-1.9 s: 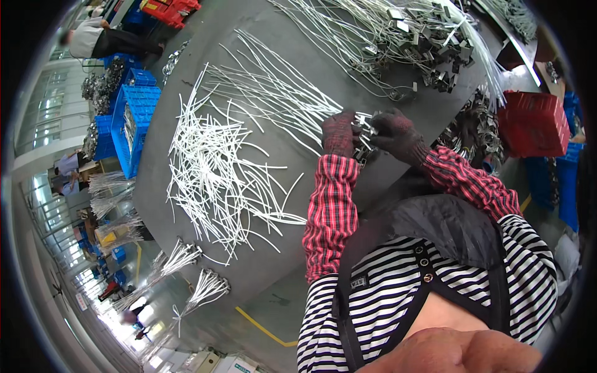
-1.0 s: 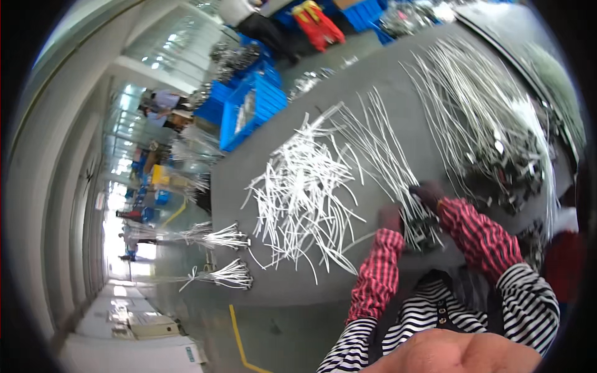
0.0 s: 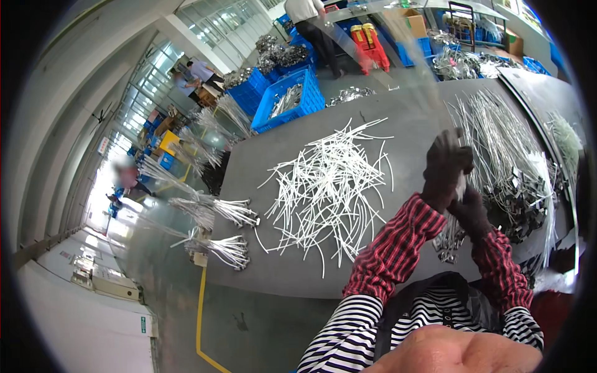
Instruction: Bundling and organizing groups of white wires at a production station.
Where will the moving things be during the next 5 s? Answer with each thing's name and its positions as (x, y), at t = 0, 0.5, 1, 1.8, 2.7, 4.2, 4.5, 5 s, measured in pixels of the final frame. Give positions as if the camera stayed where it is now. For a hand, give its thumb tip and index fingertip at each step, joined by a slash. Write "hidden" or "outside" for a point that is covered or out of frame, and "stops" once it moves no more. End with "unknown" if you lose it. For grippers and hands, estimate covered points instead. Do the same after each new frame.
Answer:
long white wire bundle with metal clips: (448, 145) (485, 169) (464, 144) (472, 160) (444, 175) (419, 180) (358, 238) (387, 268)
left hand: (468, 158)/(458, 131) (503, 176)/(485, 136) (490, 124)/(485, 104) (483, 159)/(488, 143) (464, 161)/(450, 147) (452, 177)/(451, 180) (360, 240)/(376, 213) (375, 295)/(369, 287)
right hand: (447, 202)/(447, 187) (476, 170)/(463, 166) (441, 180)/(441, 150) (438, 265)/(438, 249) (446, 265)/(445, 254) (390, 204)/(380, 179) (364, 235)/(365, 233) (377, 281)/(378, 279)

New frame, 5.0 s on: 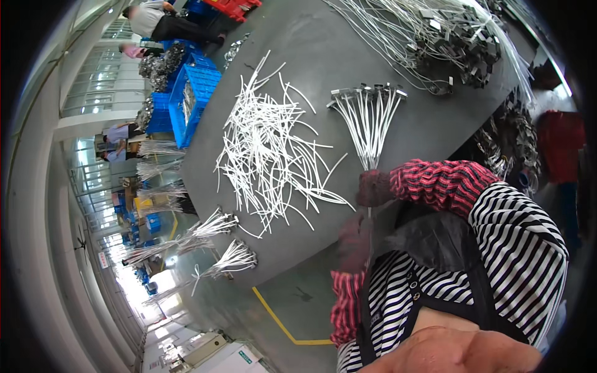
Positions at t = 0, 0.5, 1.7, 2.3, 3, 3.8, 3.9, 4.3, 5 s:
long white wire bundle with metal clips: (370, 182) (373, 171) (380, 197) (399, 197) (403, 185) (403, 194) (404, 196) (398, 186) (399, 179)
white tie strip: hidden hidden hidden (389, 191) (380, 240) (378, 197) (369, 202) (355, 212) (386, 178)
left hand: (370, 221)/(362, 213) (380, 217)/(379, 208) (394, 205)/(393, 211) (388, 197)/(405, 193) (404, 198)/(411, 192) (393, 187)/(404, 189) (387, 189)/(399, 189) (376, 194)/(368, 188) (397, 184)/(390, 175)
right hand: (369, 200)/(368, 198) (379, 194)/(369, 189) (456, 157)/(452, 154) (419, 194)/(415, 192) (363, 201)/(357, 193) (420, 192)/(414, 190) (426, 188)/(424, 186) (400, 201)/(389, 189) (402, 184)/(395, 180)

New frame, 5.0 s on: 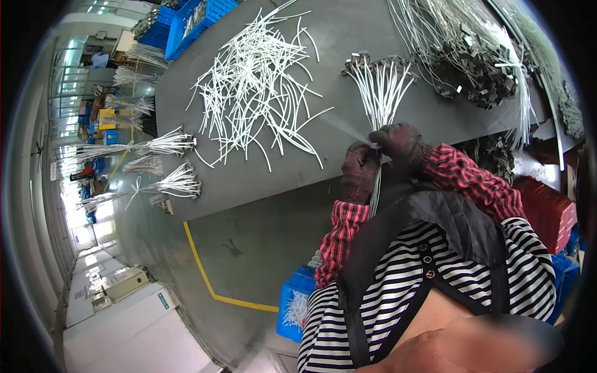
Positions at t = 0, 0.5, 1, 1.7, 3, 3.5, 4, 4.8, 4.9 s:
long white wire bundle with metal clips: (381, 149) (377, 149) (374, 150) (368, 145) (360, 151) (294, 147) (137, 228) (137, 213) (137, 213)
white tie strip: (368, 144) (371, 152) (375, 148) (365, 149) (356, 157) (305, 148) (149, 221) (142, 210) (140, 211)
left hand: (377, 153)/(373, 143) (367, 151)/(367, 146) (348, 145)/(352, 151) (359, 142)/(355, 132) (339, 152)/(338, 155) (300, 155)/(296, 154) (134, 232)/(134, 226) (130, 216)/(132, 215) (128, 210)/(128, 207)
right hand: (380, 155)/(376, 149) (375, 150)/(375, 141) (381, 154)/(383, 156) (368, 153)/(364, 146) (368, 156)/(368, 155) (408, 114)/(404, 115) (399, 108)/(396, 108) (314, 150)/(315, 151) (318, 158)/(318, 159)

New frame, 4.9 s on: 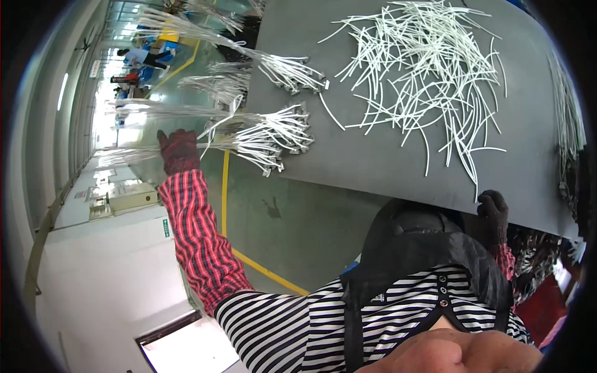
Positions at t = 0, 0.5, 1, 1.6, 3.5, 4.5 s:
handful of short white sleeves: hidden hidden hidden (379, 37) (406, 70) (406, 75)
left hand: (186, 138)/(187, 132) (320, 177)/(313, 174) (368, 111)/(360, 113) (383, 45)/(368, 45) (411, 66)/(415, 65) (409, 59)/(413, 65)
right hand: (484, 199)/(482, 199) (495, 203)/(493, 201) (511, 196)/(508, 195) (496, 215)/(497, 212) (444, 105)/(444, 93) (470, 101)/(465, 108)

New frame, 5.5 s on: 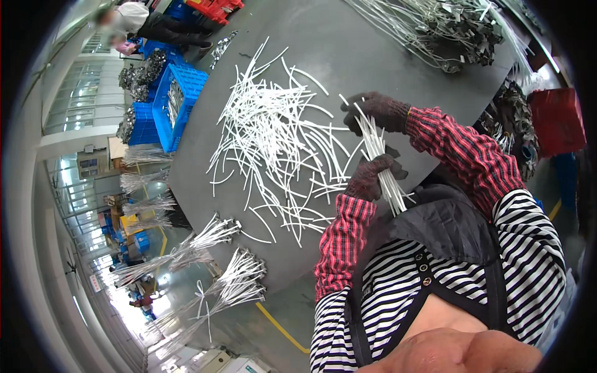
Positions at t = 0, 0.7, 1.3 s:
handful of short white sleeves: (381, 160) (420, 124) (415, 129)
left hand: (387, 158)/(393, 152) (424, 121)/(427, 117) (423, 129)/(426, 120)
right hand: (350, 112)/(344, 116) (378, 55)/(361, 61) (381, 90)/(374, 89)

